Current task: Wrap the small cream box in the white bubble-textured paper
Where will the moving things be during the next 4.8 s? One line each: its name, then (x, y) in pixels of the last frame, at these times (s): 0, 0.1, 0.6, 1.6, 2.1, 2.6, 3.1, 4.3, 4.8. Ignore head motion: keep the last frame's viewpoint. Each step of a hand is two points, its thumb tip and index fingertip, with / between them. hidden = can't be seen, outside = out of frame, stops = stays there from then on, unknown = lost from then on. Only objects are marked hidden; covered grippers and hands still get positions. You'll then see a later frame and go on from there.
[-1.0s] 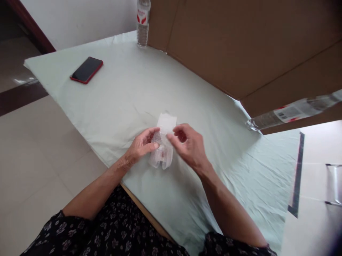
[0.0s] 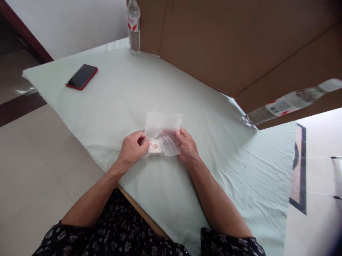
small cream box with red logo: (156, 146) (156, 148) (158, 142) (159, 142) (205, 141) (205, 141) (203, 140) (158, 143) (158, 143)
white bubble wrap sheet: (163, 134) (165, 135) (158, 129) (158, 143) stops
left hand: (148, 141)/(147, 142) (144, 138)/(143, 141) (142, 134)/(146, 129) (155, 165)/(153, 137) (154, 162)/(152, 136) (151, 161)/(150, 135) (149, 161)/(148, 137) (149, 162)/(147, 136) (141, 174)/(147, 156)
right hand: (175, 129)/(174, 133) (178, 128)/(177, 132) (174, 134)/(175, 125) (160, 148)/(158, 135) (202, 142)/(212, 131) (157, 162)/(160, 143) (200, 143)/(207, 133) (157, 149)/(156, 135) (157, 149)/(157, 134)

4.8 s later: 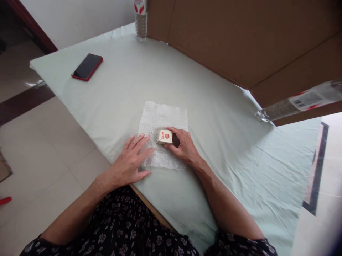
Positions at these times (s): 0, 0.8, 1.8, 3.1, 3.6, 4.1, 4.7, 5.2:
white bubble wrap sheet: (163, 135) (164, 131) (166, 124) (165, 127) (164, 127) (164, 127) (163, 126) (168, 125)
left hand: (147, 167)/(154, 150) (156, 146)/(155, 150) (161, 135)/(159, 135) (157, 132)/(156, 136) (157, 133)/(156, 137) (144, 136)/(144, 128) (143, 137)/(138, 130) (154, 136)/(154, 133)
right hand: (164, 143)/(164, 128) (167, 144)/(166, 128) (173, 135)/(177, 139) (171, 137)/(176, 141) (173, 140)/(169, 137) (159, 144)/(154, 140) stops

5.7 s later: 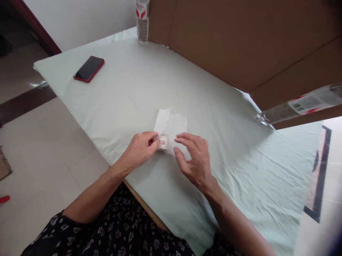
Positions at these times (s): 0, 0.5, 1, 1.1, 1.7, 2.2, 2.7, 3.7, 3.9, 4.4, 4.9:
white bubble wrap sheet: (170, 130) (171, 133) (171, 130) (171, 130) (165, 129) (166, 130) (166, 130) (164, 143) (164, 149) (164, 142) (165, 141)
left hand: (156, 142)/(159, 144) (160, 142)/(161, 141) (161, 143)/(161, 143) (161, 143)/(162, 143) (162, 148)/(165, 141) (161, 144)/(166, 131) (161, 144)/(164, 140) (161, 146)/(157, 129) (160, 146)/(162, 135) (155, 151)/(162, 134) (161, 145)/(161, 129)
right hand: (178, 147)/(175, 141) (176, 145)/(185, 134) (171, 139)/(183, 123) (170, 138)/(181, 122) (168, 147)/(175, 124) (173, 143)/(174, 124) (177, 135)/(178, 123) (165, 143)/(158, 142) (163, 154)/(157, 141) (163, 143)/(159, 139) (171, 138)/(166, 133)

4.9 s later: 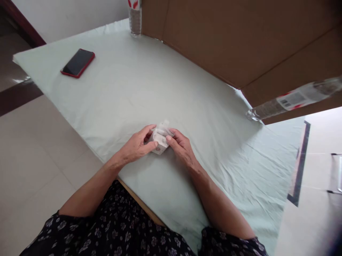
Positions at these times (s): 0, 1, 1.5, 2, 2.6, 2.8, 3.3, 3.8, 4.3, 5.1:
small cream box with red logo: (160, 143) (157, 143) (158, 140) (157, 141) (158, 143) (158, 143) (158, 142) (157, 141) (157, 141) (164, 134)
left hand: (157, 143)/(156, 126) (155, 137)/(157, 135) (155, 132)/(155, 135) (155, 134)/(154, 133) (157, 135)/(152, 121) (157, 136)/(154, 123) (156, 134)/(155, 127) (155, 132)/(156, 134) (153, 131)/(155, 133) (148, 132)/(152, 125)
right hand: (167, 135)/(162, 130) (161, 132)/(153, 135) (166, 129)/(164, 128) (163, 129)/(163, 131) (159, 138)/(159, 123) (159, 130)/(159, 122) (159, 125)/(161, 119) (161, 134)/(158, 130) (167, 140)/(169, 124) (166, 143)/(172, 119)

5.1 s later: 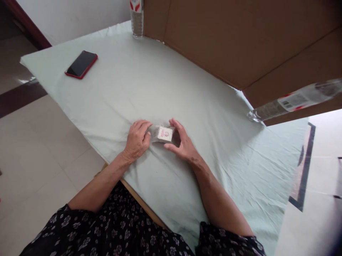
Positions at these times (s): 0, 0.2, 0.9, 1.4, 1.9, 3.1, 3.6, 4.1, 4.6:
small cream box with red logo: (165, 134) (163, 134) (163, 134) (163, 134) (163, 134) (166, 136) (155, 148) (155, 146) (156, 138)
white bubble wrap sheet: (163, 134) (163, 134) (163, 134) (163, 134) (163, 134) (167, 132) (165, 136) (160, 131) (169, 126)
left hand: (148, 132)/(152, 125) (149, 133)/(153, 124) (137, 156)/(135, 140) (135, 160)/(133, 144) (140, 148)/(140, 139) (161, 144)/(168, 114) (166, 129)/(163, 131) (156, 116)/(156, 120) (149, 125)/(151, 119)
right hand: (166, 143)/(172, 119) (186, 127)/(186, 116) (165, 174)/(166, 157) (147, 215)/(141, 198) (182, 162)/(177, 159) (184, 114)/(178, 117) (198, 110)/(197, 108) (168, 127)/(168, 125) (182, 120)/(180, 121)

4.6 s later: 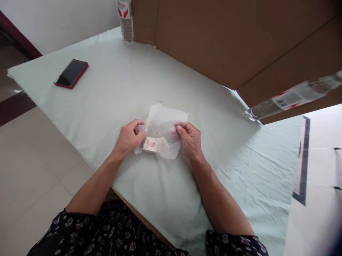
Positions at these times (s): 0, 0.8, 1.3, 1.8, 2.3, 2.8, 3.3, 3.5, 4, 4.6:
small cream box with red logo: (151, 145) (158, 139) (157, 139) (217, 143) (215, 141) (215, 142) (159, 131) stops
white bubble wrap sheet: (163, 132) (157, 129) (158, 139) (159, 134) (159, 134) (159, 134) (159, 134) (159, 134) (159, 134) (160, 124)
left hand: (143, 132)/(144, 126) (142, 129)/(149, 124) (149, 148)/(154, 131) (157, 150)/(153, 128) (155, 147)/(151, 126) (153, 148)/(150, 125) (153, 148)/(150, 122) (153, 148)/(150, 123) (140, 163)/(148, 142) (150, 135)/(151, 137)
right hand: (177, 126)/(174, 126) (163, 164)/(156, 154) (159, 145)/(158, 131) (206, 141)/(217, 130) (162, 149)/(162, 135) (207, 143)/(218, 133) (159, 137)/(157, 122) (159, 139)/(157, 125) (160, 142)/(160, 122) (184, 129)/(171, 121)

